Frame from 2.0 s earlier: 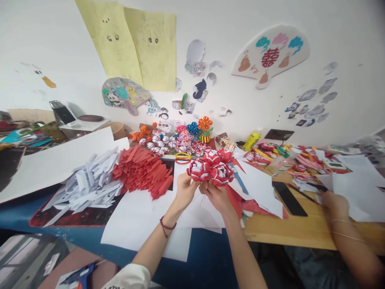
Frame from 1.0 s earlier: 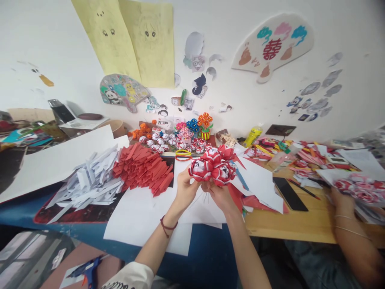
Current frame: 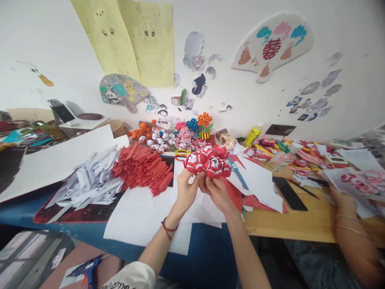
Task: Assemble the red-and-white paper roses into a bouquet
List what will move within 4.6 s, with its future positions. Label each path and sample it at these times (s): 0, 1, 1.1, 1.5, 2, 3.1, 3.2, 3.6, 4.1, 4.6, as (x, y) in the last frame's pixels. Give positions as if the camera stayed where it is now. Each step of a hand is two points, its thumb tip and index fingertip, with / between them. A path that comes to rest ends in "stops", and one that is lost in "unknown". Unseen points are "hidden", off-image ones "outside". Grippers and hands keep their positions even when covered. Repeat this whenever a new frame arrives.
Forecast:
bunch of red-and-white paper roses: (209, 163) (217, 163) (217, 162) (218, 160) (218, 159) (222, 159) (222, 158) (223, 160) (216, 164) (215, 158)
left hand: (202, 172)/(203, 174) (211, 183)/(213, 192) (211, 182)/(213, 192) (212, 181)/(215, 191) (211, 181)/(214, 183) (210, 184)/(213, 181) (211, 184)/(214, 182) (206, 183)/(212, 181) (208, 179)/(211, 188) (207, 175)/(209, 185)
right hand: (206, 176)/(205, 188) (209, 178)/(209, 185) (212, 176)/(209, 184) (211, 177)/(212, 174) (209, 174)/(213, 170) (211, 175)/(214, 171) (211, 175)/(214, 171) (210, 174)/(215, 171) (208, 177)/(215, 176) (210, 174)/(213, 175)

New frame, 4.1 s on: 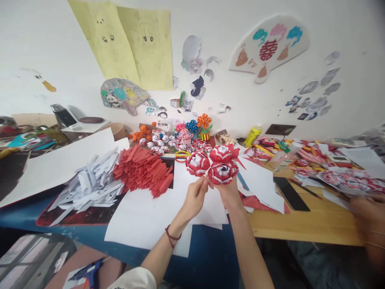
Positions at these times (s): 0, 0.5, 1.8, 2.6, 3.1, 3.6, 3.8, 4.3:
bunch of red-and-white paper roses: (215, 165) (213, 158) (199, 142) (199, 140) (205, 144) stops
left hand: (207, 180)/(210, 189) (206, 176)/(207, 186) (197, 149)/(198, 153) (194, 147)/(196, 150) (190, 146)/(191, 147) (195, 151)/(198, 152) (193, 150)/(196, 152) (197, 152)/(200, 152)
right hand: (207, 178)/(213, 177) (208, 174)/(211, 176) (200, 156)/(198, 161) (198, 153)/(197, 157) unknown

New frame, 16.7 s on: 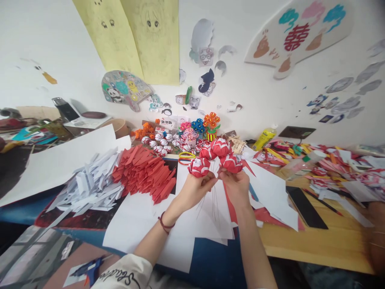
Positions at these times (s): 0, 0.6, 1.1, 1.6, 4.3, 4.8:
bunch of red-and-white paper roses: (217, 158) (219, 159) (221, 161) (222, 164) (214, 169) (217, 166)
left hand: (218, 179)/(215, 184) (218, 181)/(216, 184) (219, 182)/(216, 186) (218, 181)/(216, 185) (207, 181)/(216, 174) (204, 180)/(211, 179)
right hand: (220, 173)/(222, 170) (221, 173)/(224, 171) (219, 177)/(223, 176) (219, 175)/(220, 176) (201, 184)/(203, 169) (204, 177)/(204, 166)

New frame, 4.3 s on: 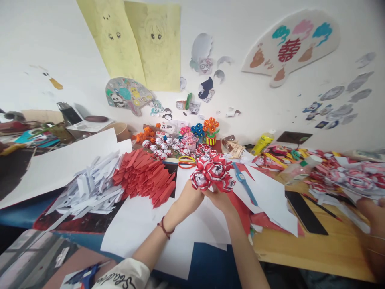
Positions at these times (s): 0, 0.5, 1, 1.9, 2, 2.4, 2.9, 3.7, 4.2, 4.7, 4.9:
bunch of red-and-white paper roses: (212, 173) (216, 169) (213, 164) (213, 164) (213, 165) (211, 162) (216, 167) (221, 166) (222, 170) (223, 176) (224, 180)
left hand: (206, 184)/(215, 178) (203, 184)/(210, 182) (207, 180)/(212, 182) (213, 183)/(213, 193) (214, 184)/(213, 194) (215, 185)/(213, 197) (217, 192)/(211, 204) (213, 191)/(214, 203) (208, 188)/(209, 194) (211, 192)/(214, 193) (211, 194)/(215, 193)
right hand: (200, 187)/(202, 173) (203, 180)/(203, 170) (211, 178)/(207, 172) (212, 181)/(205, 177) (212, 182)/(204, 178) (211, 180)/(206, 179) (213, 186)/(206, 184) (213, 186)/(208, 186) (208, 185)/(209, 185) (216, 189)/(216, 185) (217, 189)/(219, 189)

